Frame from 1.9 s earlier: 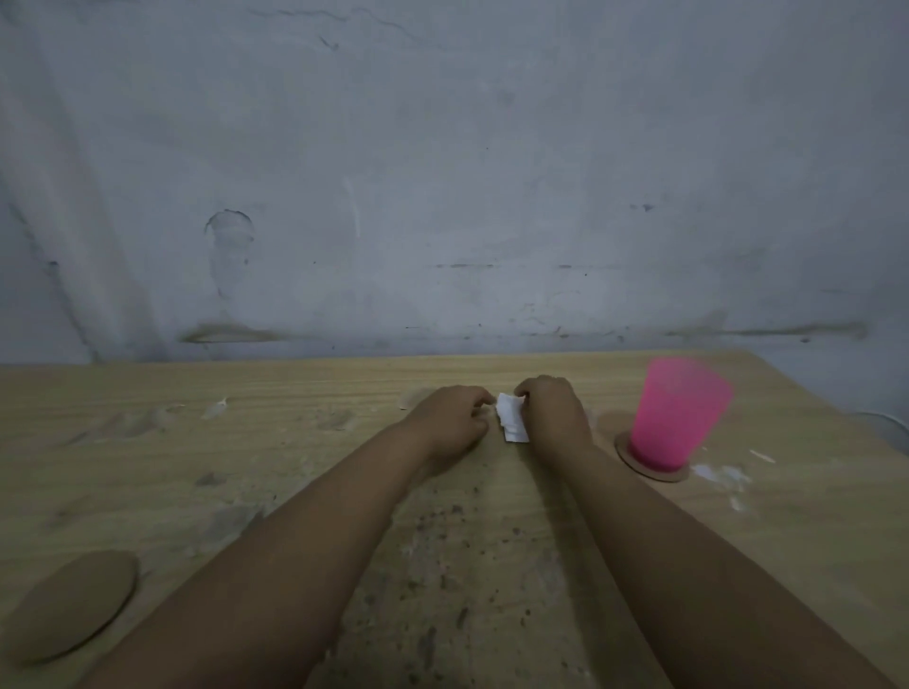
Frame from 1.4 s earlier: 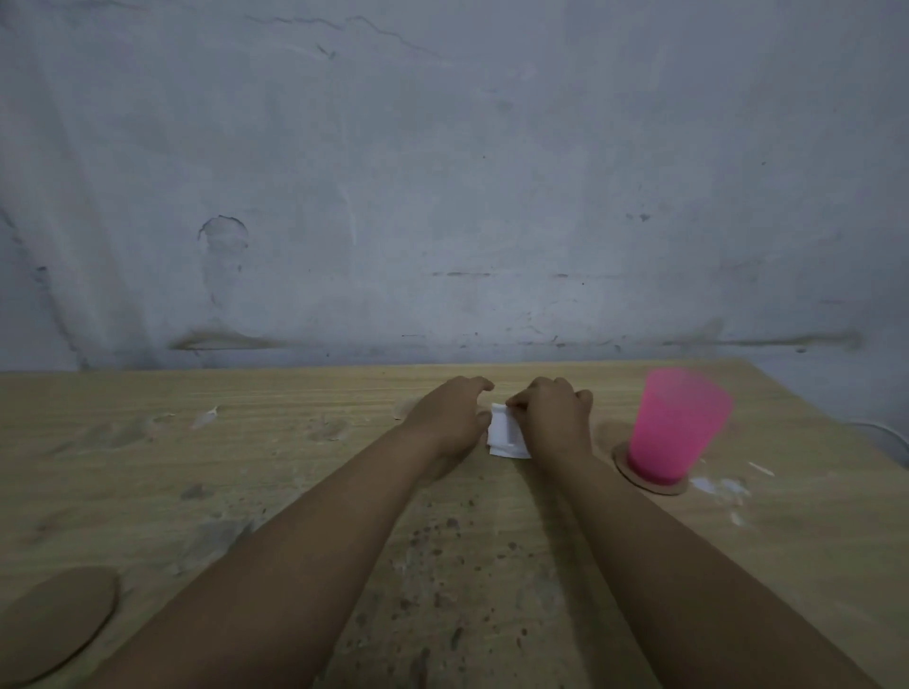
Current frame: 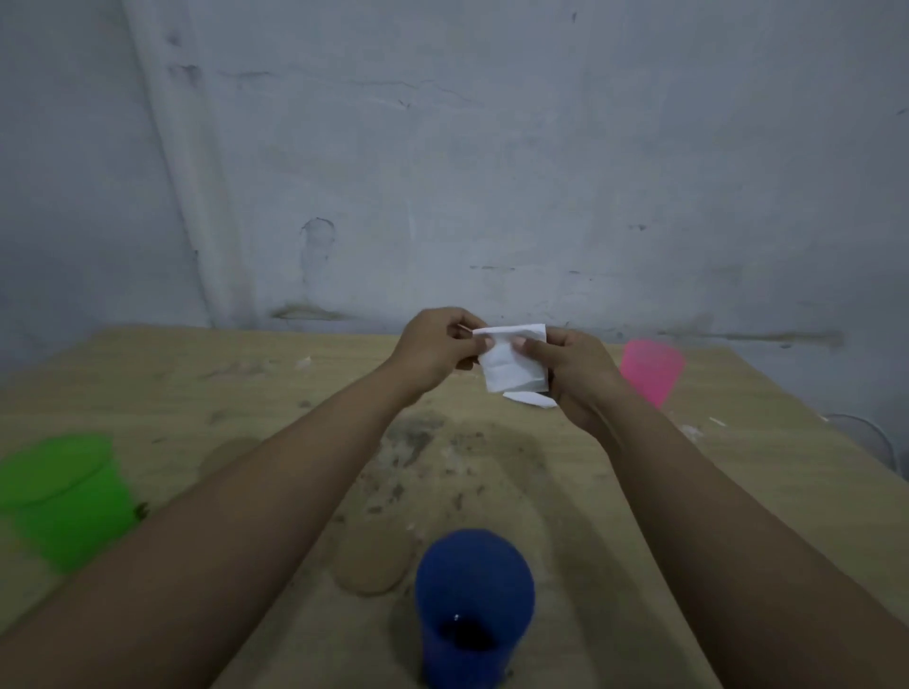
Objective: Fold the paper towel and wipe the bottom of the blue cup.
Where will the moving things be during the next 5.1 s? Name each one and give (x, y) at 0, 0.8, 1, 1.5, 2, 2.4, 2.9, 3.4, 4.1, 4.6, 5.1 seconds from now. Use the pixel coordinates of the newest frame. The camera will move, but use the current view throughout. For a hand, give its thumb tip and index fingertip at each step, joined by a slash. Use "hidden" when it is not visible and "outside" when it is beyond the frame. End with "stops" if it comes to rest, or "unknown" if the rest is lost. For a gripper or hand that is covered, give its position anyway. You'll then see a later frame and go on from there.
white paper towel: (511, 357) (573, 624) (565, 640) (562, 657) (508, 665) (559, 647) (550, 672) (551, 676) (538, 673) (529, 679) (571, 629)
blue plastic cup: (473, 611) (473, 611) (473, 611) (500, 549) (500, 530) (485, 543) (483, 557) (472, 555) (470, 552) (474, 548) (487, 516)
left hand: (489, 342)/(487, 338) (520, 665)/(454, 488) (530, 682)/(410, 483) (553, 609)/(405, 440) (551, 577)/(445, 474) (531, 584)/(447, 493) (531, 595)/(445, 507) (517, 585)/(432, 500) (515, 576)/(425, 499) (516, 563)/(428, 481) (519, 523)/(460, 457)
right hand: (514, 344)/(504, 342) (594, 605)/(555, 564) (588, 621)/(554, 573) (563, 659)/(546, 574) (510, 668)/(493, 588) (567, 642)/(528, 574) (544, 652)/(519, 598) (554, 657)/(519, 595) (552, 662)/(516, 600) (535, 660)/(510, 602) (591, 630)/(556, 580)

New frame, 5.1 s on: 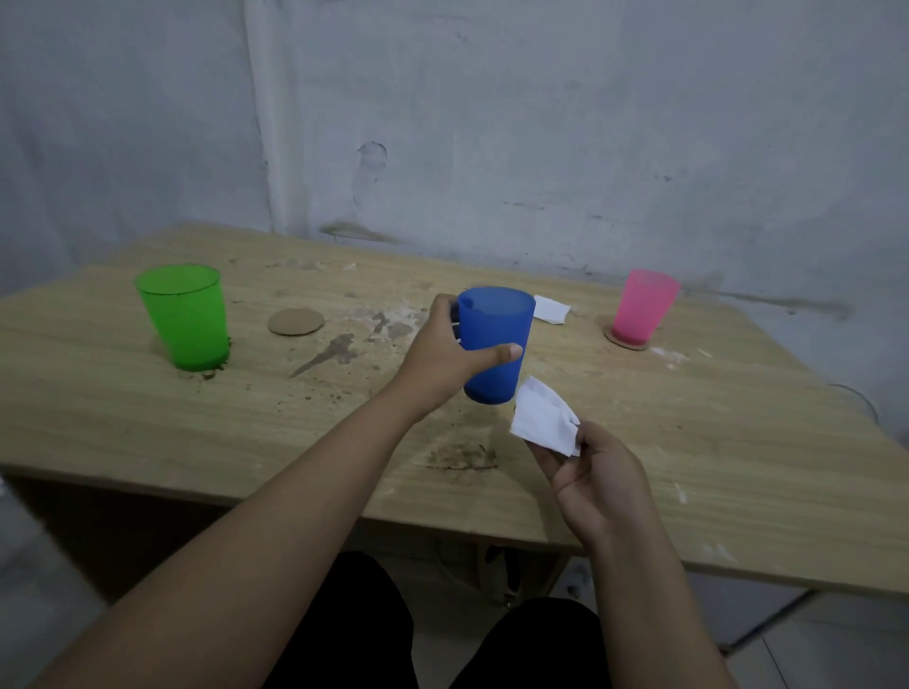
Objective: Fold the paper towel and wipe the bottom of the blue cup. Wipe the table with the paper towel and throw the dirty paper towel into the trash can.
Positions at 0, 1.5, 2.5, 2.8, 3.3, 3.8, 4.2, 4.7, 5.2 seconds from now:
white paper towel: (545, 418) (483, 424) (487, 437) (479, 435) (456, 434) (437, 444) (435, 443) (421, 449) (428, 451)
left hand: (518, 344)/(479, 304) (465, 402)/(473, 412) (473, 414)/(483, 409) (464, 419)/(466, 408) (439, 469)/(416, 412) (454, 496)/(414, 414) (458, 506)/(412, 413) stops
right hand: (560, 428)/(540, 400) (504, 411)/(475, 396) (467, 459)/(464, 410) (504, 452)/(487, 431) (463, 433)/(451, 420) (447, 478)/(434, 446) (447, 457)/(426, 431) (418, 467)/(410, 446) (432, 475)/(425, 454)

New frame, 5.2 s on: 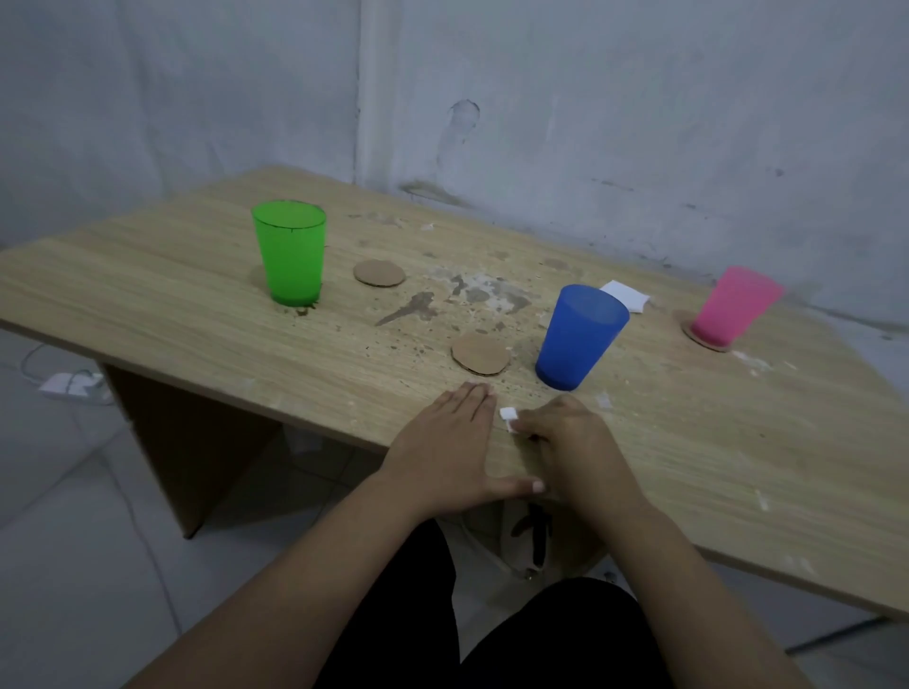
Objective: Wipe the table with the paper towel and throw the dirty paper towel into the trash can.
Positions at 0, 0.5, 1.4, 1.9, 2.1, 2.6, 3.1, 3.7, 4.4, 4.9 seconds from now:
white paper towel: (508, 416) (520, 422) (528, 408) (506, 408) (522, 440) (575, 399) (577, 402) (549, 414) (563, 419) (544, 409)
left hand: (540, 478)/(498, 377) (540, 480)/(497, 378) (539, 472)/(498, 379) (541, 475)/(500, 378) (530, 464)/(507, 380) (561, 395)/(567, 382) (568, 405)/(566, 398) (543, 448)/(518, 379) (552, 466)/(516, 376) (549, 469)/(510, 373)
right hand: (511, 439)/(504, 419) (518, 461)/(519, 440) (544, 413)/(526, 405) (516, 429)/(500, 407) (544, 442)/(516, 436) (576, 406)/(575, 389) (574, 407)/(582, 380) (549, 421)/(545, 409) (571, 421)/(556, 407) (552, 412)/(536, 399)

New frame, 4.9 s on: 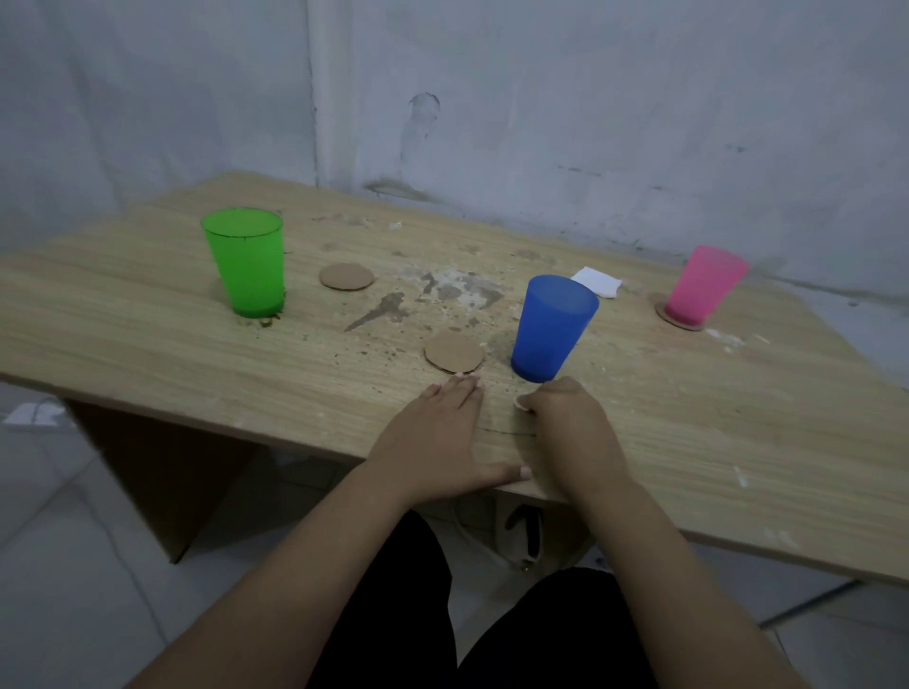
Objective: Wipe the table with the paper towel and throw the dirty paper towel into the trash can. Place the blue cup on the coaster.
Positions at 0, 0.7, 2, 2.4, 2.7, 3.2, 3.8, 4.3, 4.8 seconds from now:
white paper towel: (521, 403) (508, 433) (874, 670) outside outside hidden hidden hidden hidden
left hand: (528, 465)/(484, 370) (530, 475)/(488, 373) outside outside outside outside/(802, 683) outside (566, 370)/(588, 339) (534, 328)/(523, 285)
right hand: (529, 406)/(512, 394) (519, 465)/(505, 452) (885, 672)/(872, 664) outside outside outside outside/(908, 569) (598, 366)/(608, 343) (527, 332)/(569, 305)

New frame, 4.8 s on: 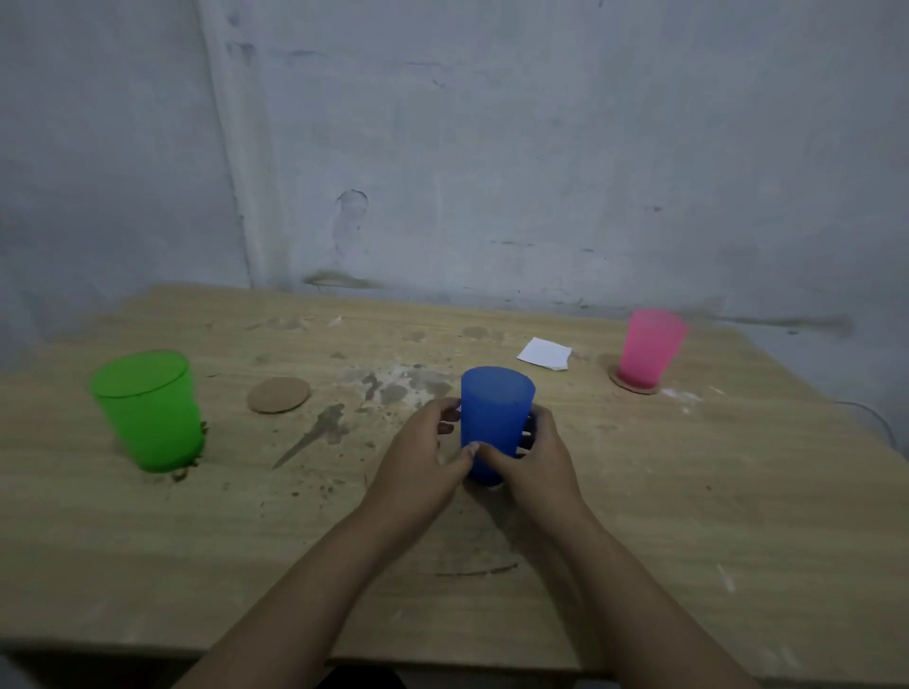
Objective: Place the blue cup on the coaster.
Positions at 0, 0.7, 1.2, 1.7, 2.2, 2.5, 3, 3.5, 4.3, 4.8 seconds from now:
blue plastic cup: (494, 423) (495, 326) (489, 332) (487, 332) (487, 332) (487, 332) (487, 332) (488, 330) (488, 315) (475, 329)
round cardboard coaster: (398, 470) (398, 470) (398, 470) (398, 470) (399, 472) (407, 457) (438, 369) (441, 365) (464, 369) (467, 375)
left hand: (477, 440)/(461, 391) (454, 370)/(458, 344) (448, 377)/(449, 360) (414, 400)/(424, 377) (412, 500)/(413, 418) (420, 481)/(414, 405) (451, 381)/(429, 325) (456, 379)/(428, 320) (479, 379)/(443, 317) (479, 382)/(435, 316)
right hand: (471, 443)/(513, 402) (478, 334)/(510, 313) (478, 349)/(515, 324) (425, 427)/(421, 408) (441, 446)/(428, 426) (454, 421)/(448, 407) (492, 356)/(506, 341) (467, 357)/(518, 319) (470, 328)/(501, 309) (458, 345)/(485, 320)

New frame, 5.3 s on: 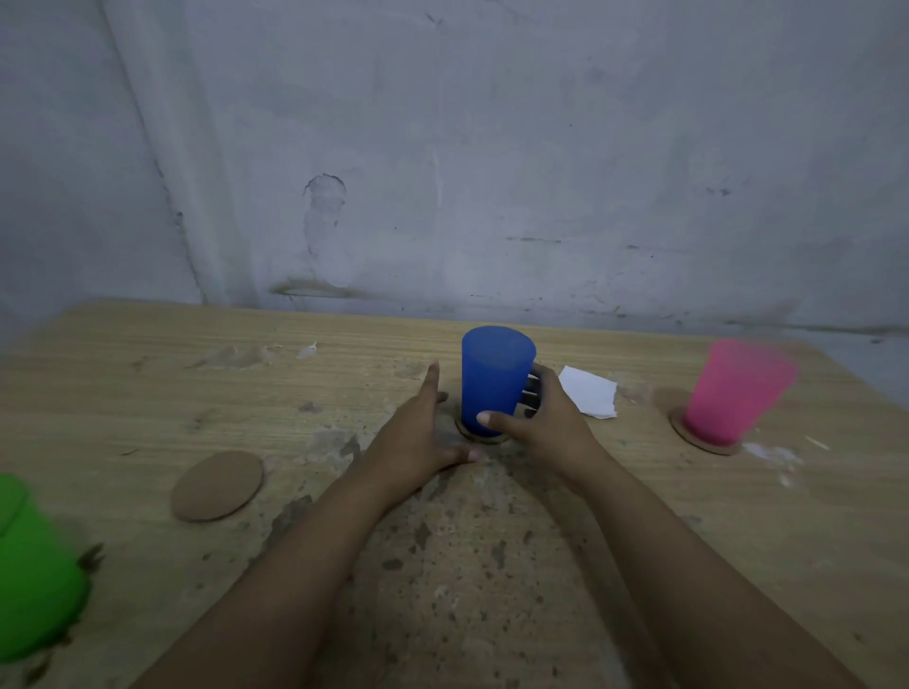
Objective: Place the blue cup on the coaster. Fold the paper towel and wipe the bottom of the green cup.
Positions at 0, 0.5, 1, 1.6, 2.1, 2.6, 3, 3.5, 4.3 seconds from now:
white paper towel: (588, 392) (588, 392) (596, 393) (584, 380) (657, 434) (435, 546) (168, 656) (151, 594) (4, 615)
green plastic cup: (31, 571) (31, 571) (31, 571) (31, 571) (31, 571) (31, 571) (31, 571) (31, 571) outside
left hand: (488, 453)/(431, 357) (503, 516)/(492, 439) (580, 401)/(589, 370) (600, 408)/(601, 360) (635, 423)/(644, 402) (404, 547)/(396, 504) outside/(5, 669) outside outside
right hand: (477, 412)/(520, 359) (586, 444)/(584, 414) (608, 380)/(605, 364) (600, 376)/(598, 382) (666, 402)/(650, 399) (452, 518)/(430, 519) (202, 597)/(151, 602) (185, 579)/(163, 560) outside

